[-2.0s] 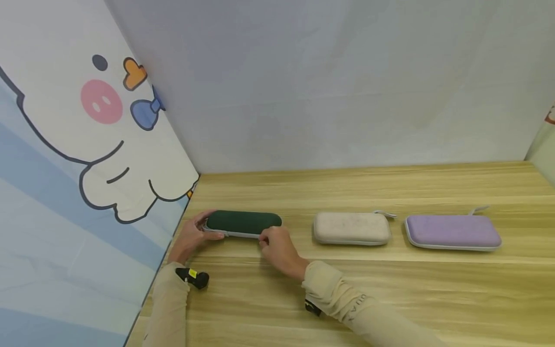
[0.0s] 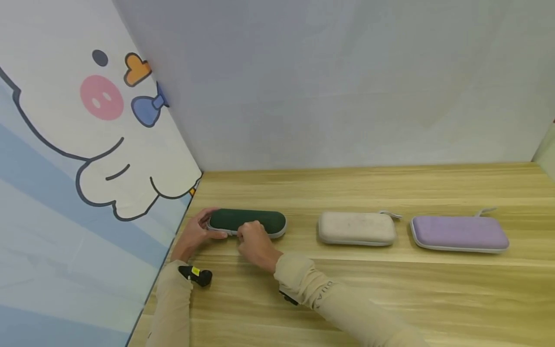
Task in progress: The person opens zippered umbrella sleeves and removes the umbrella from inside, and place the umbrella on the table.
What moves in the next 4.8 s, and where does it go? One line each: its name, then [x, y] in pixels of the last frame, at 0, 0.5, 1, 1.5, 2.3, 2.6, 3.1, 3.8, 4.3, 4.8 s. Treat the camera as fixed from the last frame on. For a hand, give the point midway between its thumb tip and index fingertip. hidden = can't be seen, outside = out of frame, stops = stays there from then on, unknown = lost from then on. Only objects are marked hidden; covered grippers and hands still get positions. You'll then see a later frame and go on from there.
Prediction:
dark green zippered umbrella case: [247, 223] [248, 223] [247, 222] [245, 222] [241, 227] [241, 237] [242, 243] [238, 247] [243, 247] [244, 247]
left hand: [224, 217] [224, 217] [223, 217] [221, 216] [208, 223] [206, 226] [206, 234] [203, 239] stops
right hand: [246, 236] [241, 235] [235, 237] [232, 230] [268, 210] [264, 221] [261, 222] [257, 227] [258, 226] [261, 218]

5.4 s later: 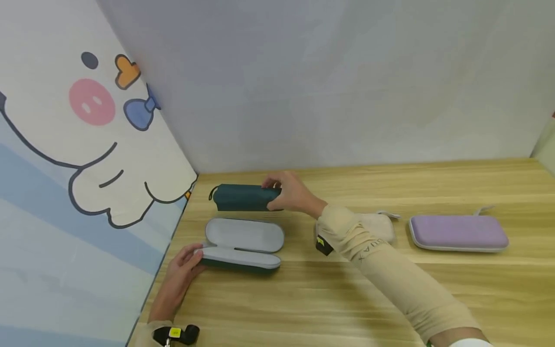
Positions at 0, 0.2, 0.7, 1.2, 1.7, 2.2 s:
dark green folded umbrella: [247, 198] [249, 198] [253, 205] [255, 206] stops
left hand: [204, 244] [203, 244] [202, 244] [202, 243] [201, 211] [248, 191]
right hand: [263, 197] [262, 197] [264, 203] [268, 201] [280, 182] [311, 177]

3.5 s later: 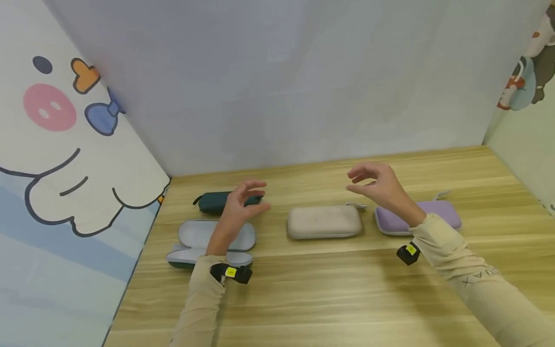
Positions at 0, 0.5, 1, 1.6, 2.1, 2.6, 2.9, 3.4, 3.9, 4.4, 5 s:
left hand: [265, 193] [282, 203] [296, 219] stops
right hand: [340, 181] [344, 195] [345, 203] [345, 203] [338, 201] [339, 202] [342, 202] [339, 199] [339, 198] [341, 203] [345, 205]

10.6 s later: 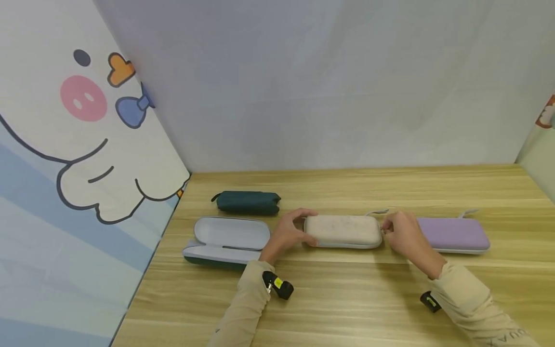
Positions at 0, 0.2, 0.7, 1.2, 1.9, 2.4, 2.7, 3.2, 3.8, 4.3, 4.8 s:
right hand: [378, 228] [379, 230] [379, 234] [379, 238] [377, 242] [378, 244] [378, 246] [374, 250] [368, 253] [363, 253] [360, 253]

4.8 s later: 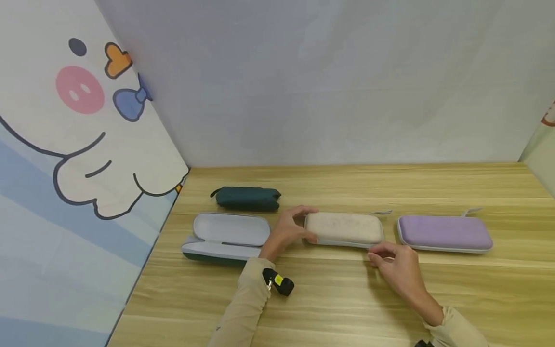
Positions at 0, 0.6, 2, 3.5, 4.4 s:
right hand: [359, 249] [359, 249] [349, 249] [341, 247] [333, 246]

